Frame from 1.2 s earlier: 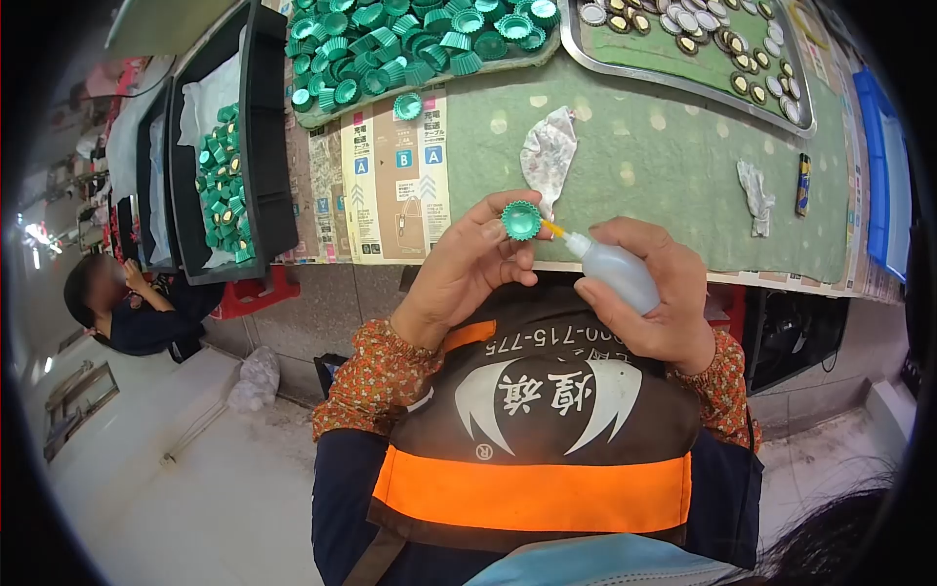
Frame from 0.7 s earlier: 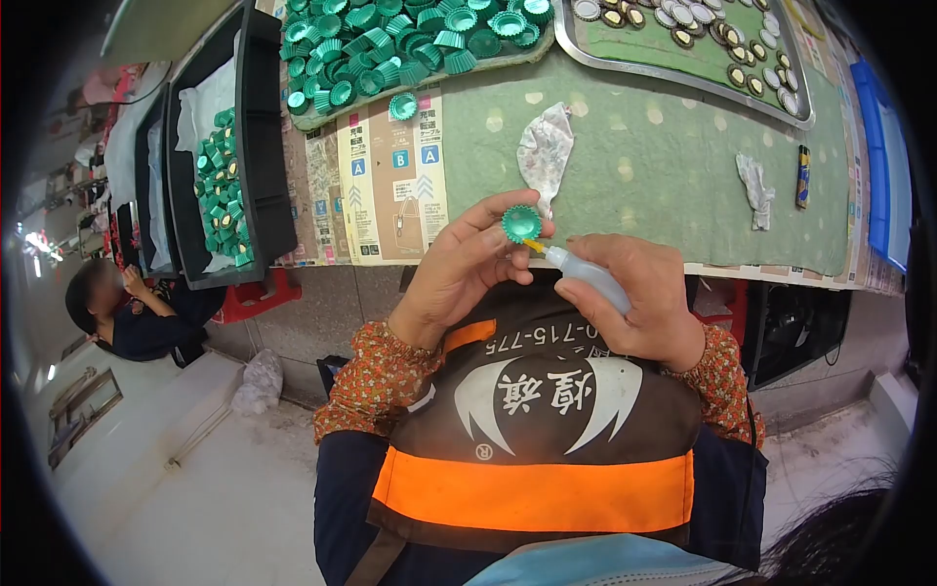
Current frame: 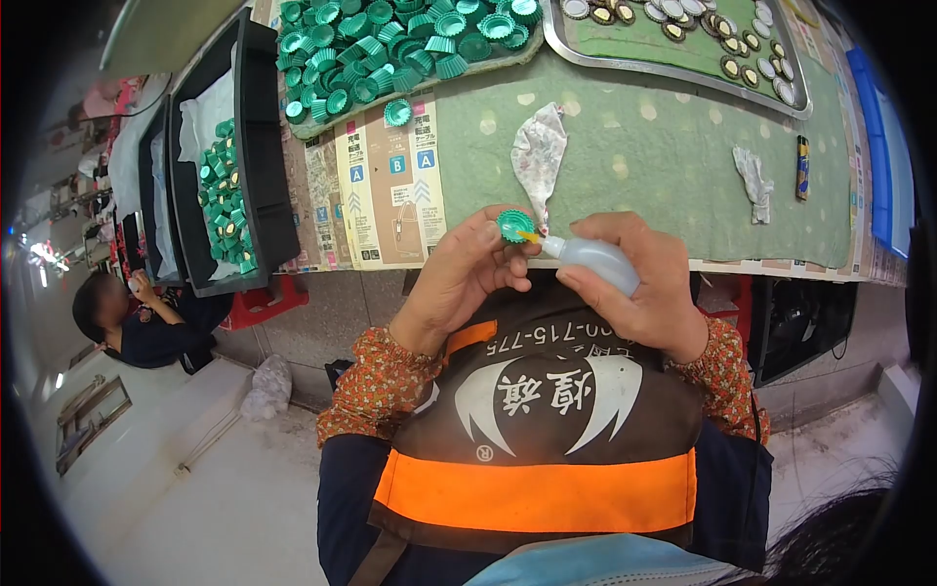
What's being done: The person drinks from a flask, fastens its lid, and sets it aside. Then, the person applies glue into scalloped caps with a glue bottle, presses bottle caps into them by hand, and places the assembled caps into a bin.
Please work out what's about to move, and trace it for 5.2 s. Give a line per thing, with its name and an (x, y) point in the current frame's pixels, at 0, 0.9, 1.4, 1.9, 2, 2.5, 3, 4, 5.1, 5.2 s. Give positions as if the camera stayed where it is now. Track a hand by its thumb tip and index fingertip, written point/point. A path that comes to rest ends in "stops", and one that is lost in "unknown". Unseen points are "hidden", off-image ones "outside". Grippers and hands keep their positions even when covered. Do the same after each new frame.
green scalloped cap: (515, 226) (491, 207) (487, 207) (486, 207) (486, 209) (498, 215) (505, 217) (524, 234) (536, 242) (536, 244)
translucent glue bottle with yellow nozzle: (594, 262) (600, 178) (608, 178) stops
brown and gold round cap insert: hidden hidden (751, 72) (710, 129) (698, 144) (679, 176) (679, 176) (534, 238) (544, 242) (545, 244)
left hand: (494, 225)/(524, 214) (493, 230)/(482, 187) (488, 230)/(480, 187) (474, 220)/(488, 184) (470, 216)/(492, 187) (478, 223)/(503, 191) (486, 228)/(504, 192) (513, 247)/(527, 209) (525, 257)/(536, 216) (526, 258)/(536, 216)
right hand: (572, 272)/(579, 231) (610, 170)/(612, 148) (751, 63)/(761, 65) (727, 95)/(729, 84) (713, 143)/(711, 130) (689, 192)/(692, 160) (685, 192)/(694, 165) (548, 262)/(550, 228) (562, 263)/(557, 229) (563, 265)/(558, 231)

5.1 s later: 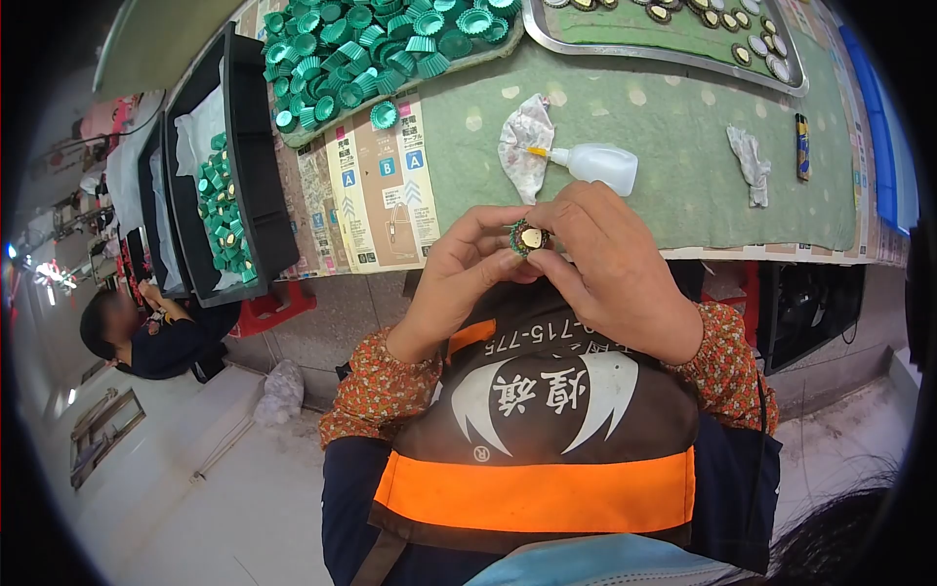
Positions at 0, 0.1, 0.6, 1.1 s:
brown and gold round cap insert: (531, 237) (532, 239) (532, 244) (524, 256)
left hand: (515, 253)/(525, 211) (516, 255)/(525, 211) (517, 265)/(526, 214) (519, 256)/(520, 233)
right hand: (551, 258)/(543, 223) (552, 259)/(544, 225) (551, 267)/(539, 231) (539, 274)/(530, 243)

